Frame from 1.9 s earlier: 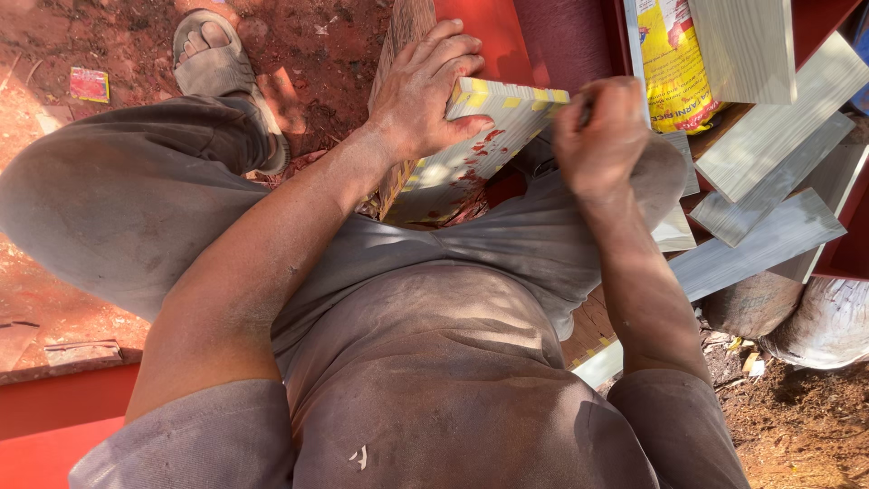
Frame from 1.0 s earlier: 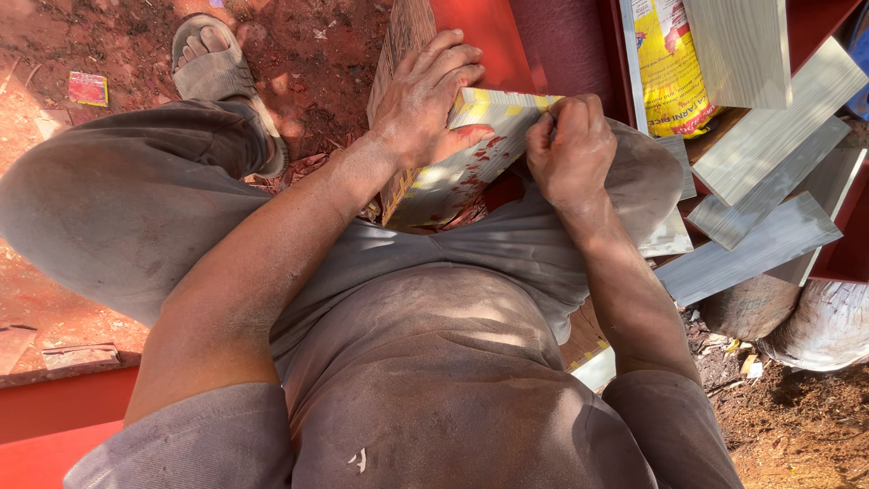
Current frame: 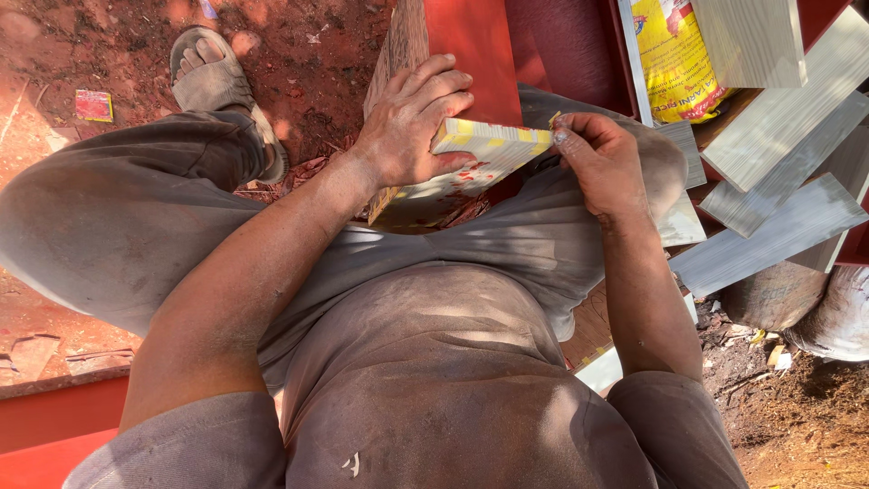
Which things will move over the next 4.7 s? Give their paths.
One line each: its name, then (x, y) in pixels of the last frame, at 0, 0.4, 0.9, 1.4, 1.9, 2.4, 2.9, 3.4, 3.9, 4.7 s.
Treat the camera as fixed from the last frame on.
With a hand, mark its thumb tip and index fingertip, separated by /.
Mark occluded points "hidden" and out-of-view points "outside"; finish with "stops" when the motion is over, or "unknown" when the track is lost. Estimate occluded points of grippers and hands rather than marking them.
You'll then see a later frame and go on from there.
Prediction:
red wooden drawer with yellow-taped pale front: (452, 92) (446, 92) (451, 92) (453, 102) (452, 105) (451, 108) (454, 109) (450, 109) (452, 113) (462, 116)
crumpled scrap of yellow masking tape: (555, 121) (527, 141) (473, 169) (478, 188) (480, 191) (483, 191) (500, 177) (490, 187) (542, 183) hidden
left hand: (466, 167)/(467, 101) (469, 183)/(467, 119) (480, 202)/(482, 120) (482, 214)/(484, 141) (481, 214)/(485, 146) (486, 216)/(483, 145) (485, 216)/(487, 147) (484, 215)/(487, 148) (485, 217)/(486, 149) (468, 206)/(470, 141)
right hand: (559, 130)/(555, 121) (535, 144)/(526, 145) (481, 169)/(479, 165) (484, 181)/(485, 182) (488, 184)/(488, 187) (493, 186)/(491, 184) (508, 186)/(501, 178) (489, 197)/(497, 196) (554, 181)/(559, 178) (533, 198)/(525, 199)

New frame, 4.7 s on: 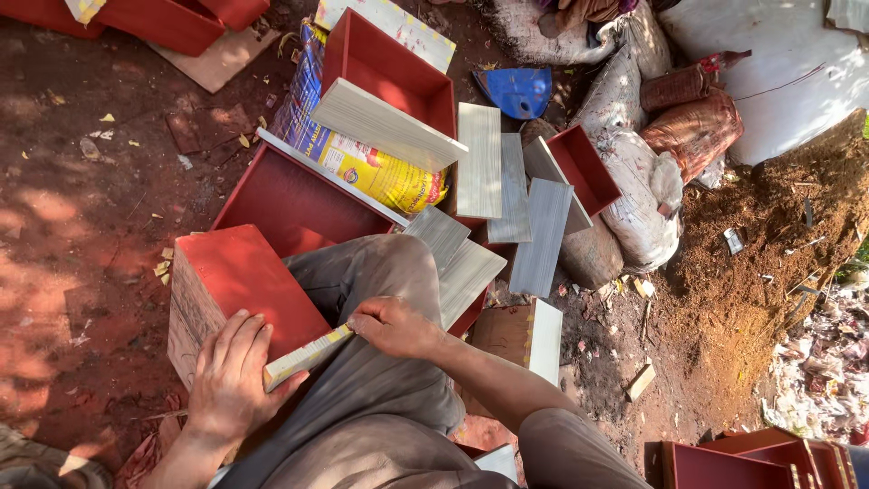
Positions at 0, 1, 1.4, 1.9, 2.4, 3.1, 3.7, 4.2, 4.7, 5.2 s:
red wooden drawer with yellow-taped pale front: (244, 312) (245, 319) (244, 323) (247, 314) (250, 279) (237, 319) (232, 319) (238, 310) (239, 289) (234, 295)
crumpled scrap of yellow masking tape: hidden (349, 328) (392, 295) (446, 254) (498, 214) hidden hidden hidden (395, 269) (335, 280)
left hand: (302, 369)/(265, 324) (302, 382)/(267, 338) (300, 380)/(266, 335) (310, 373)/(274, 329) (315, 343)/(278, 298) (287, 366)/(251, 327) (280, 371)/(246, 327) (281, 360)/(253, 314) (284, 327)/(242, 282) (288, 335)/(249, 291)
right hand: (352, 321)/(351, 324) (337, 347)/(342, 333) (342, 342)/(340, 333) (348, 339)/(353, 327) (504, 212)/(506, 207) (579, 207)/(583, 213) (476, 262)/(482, 266) (598, 234)/(596, 239) (392, 277)/(394, 263) (334, 297)/(333, 281)

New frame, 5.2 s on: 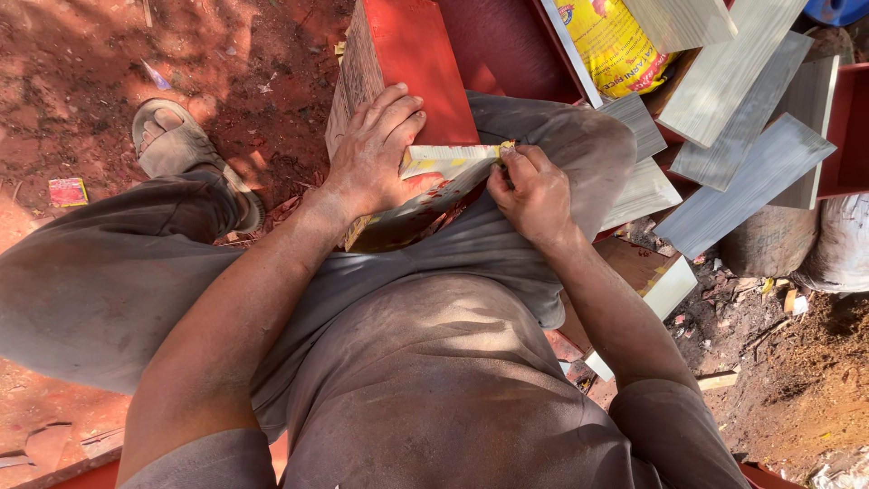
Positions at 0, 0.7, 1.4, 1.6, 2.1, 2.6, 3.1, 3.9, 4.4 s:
red wooden drawer with yellow-taped pale front: (405, 115) (406, 119) (403, 122) (401, 120) (401, 119) (408, 122) (408, 120) (403, 136) (384, 137)
crumpled scrap of yellow masking tape: (505, 149) (507, 149) (510, 169) (511, 174) (552, 162) (502, 181) (506, 190) (501, 181) (498, 175)
left hand: (434, 182)/(420, 118) (436, 185)/(421, 120) (441, 188)/(422, 122) (444, 189)/(421, 123) (436, 193)/(420, 126) (445, 205)/(428, 143) (440, 214)/(434, 147) (422, 217)/(416, 156) (405, 184)/(388, 123)
right hand: (495, 167)/(503, 149) (503, 164)/(506, 153) (503, 165)/(508, 166) (506, 162)/(510, 160) (570, 164)/(558, 163) (505, 186)/(509, 176) (514, 187)/(507, 185) (484, 198)/(486, 195) (507, 177)/(501, 169)

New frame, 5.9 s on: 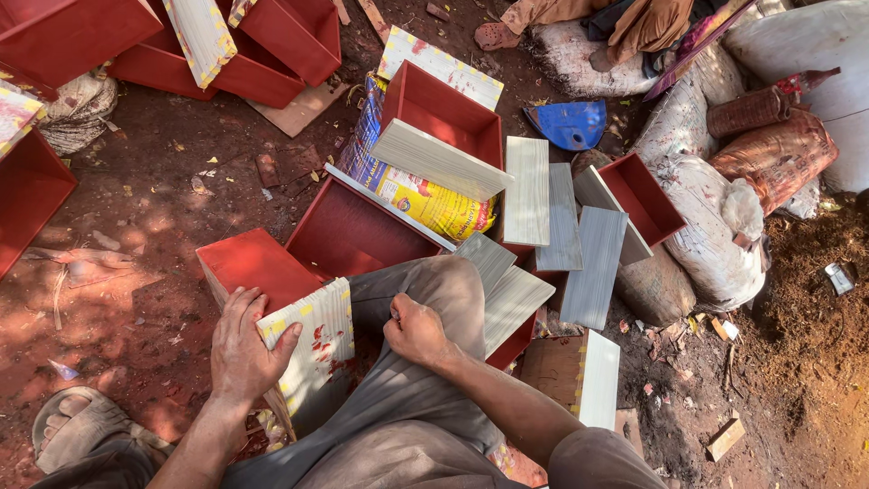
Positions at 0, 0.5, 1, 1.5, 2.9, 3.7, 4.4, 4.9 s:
red wooden drawer with yellow-taped pale front: (278, 319) (274, 322) (267, 327) (267, 325) (265, 313) (262, 309) (265, 313) (273, 309)
crumpled scrap of yellow masking tape: hidden hidden hidden hidden (339, 313) (304, 308) (307, 309) (316, 303)
left hand: (297, 328)/(261, 297) (288, 337)/(251, 307) (282, 330)/(246, 303) (278, 329)/(240, 302) (318, 314)/(272, 290) (316, 314)/(274, 281) stops
right hand: (394, 319)/(397, 314) (387, 322)/(391, 317) (372, 329)/(381, 322) (368, 330)/(375, 322) (336, 316)/(348, 311) (301, 304)/(297, 286) (304, 301)/(298, 287) (315, 296)/(302, 285)

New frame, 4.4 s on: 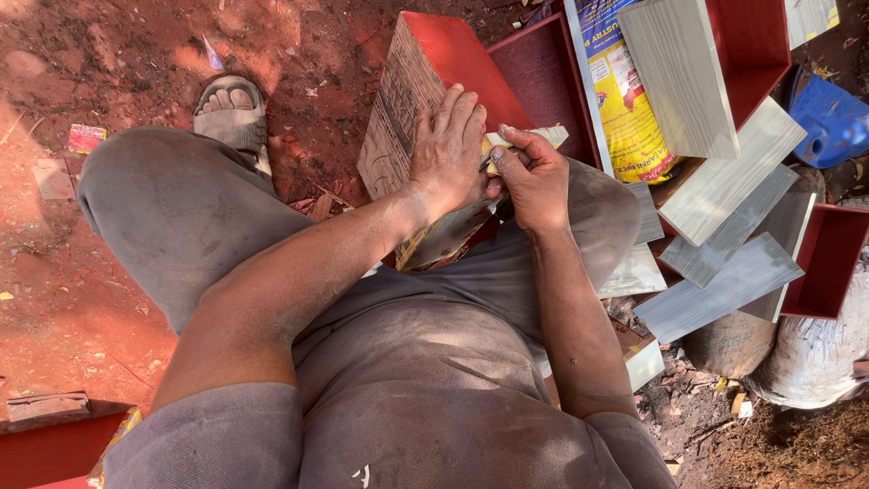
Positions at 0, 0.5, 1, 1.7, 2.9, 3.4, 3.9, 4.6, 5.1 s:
red wooden drawer with yellow-taped pale front: (445, 132) (454, 133) (457, 123) (444, 131) (460, 140) stops
crumpled scrap of yellow masking tape: (492, 159) (503, 160) (486, 143) (476, 141) (506, 160) (509, 163) (510, 165) (522, 165) (520, 167)
left hand: (490, 167)/(477, 106) (486, 170)/(482, 110) (479, 152)/(480, 102) (464, 158)/(469, 107) (495, 168)/(488, 108) (504, 167)/(491, 109) (497, 158)/(492, 108) (515, 176)/(495, 112) (513, 173)/(495, 112)
right hand: (497, 150)/(499, 132) (508, 153)/(504, 133) (494, 150)/(501, 152) (483, 149)/(482, 156) (511, 155)/(510, 158) (516, 159)/(514, 161) (515, 159)/(514, 162) (525, 162)/(526, 164) (525, 160)/(522, 166)

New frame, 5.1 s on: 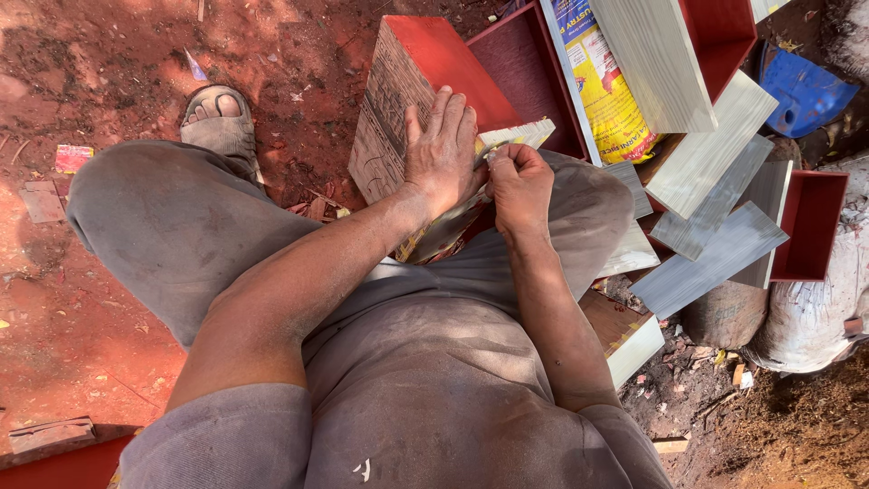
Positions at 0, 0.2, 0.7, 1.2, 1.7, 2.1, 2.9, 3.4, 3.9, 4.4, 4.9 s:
red wooden drawer with yellow-taped pale front: (436, 133) (425, 128) (427, 127) (421, 128) (412, 136) (410, 141) (397, 143) (407, 147) (399, 141) stops
crumpled scrap of yellow masking tape: (492, 156) (519, 163) (496, 161) (528, 91) outside outside (735, 179) (744, 213) (758, 261) (463, 228) hidden
left hand: (486, 163)/(463, 105) (485, 132)/(443, 83) (485, 141)/(445, 92) (470, 137)/(437, 91) (450, 144)/(421, 98) (432, 136)/(410, 94) (420, 133)/(396, 95) (430, 142)/(410, 102) (427, 136)/(403, 95) (425, 139)/(401, 100) (424, 139)/(400, 103)
right hand: (496, 149)/(494, 156) (524, 157)/(524, 162) (502, 162)/(491, 162) (473, 155)/(469, 169) (477, 146)/(469, 155) outside (738, 217)/(749, 180) outside (767, 314)/(752, 280) (472, 219)/(459, 207) (461, 230)/(451, 231)

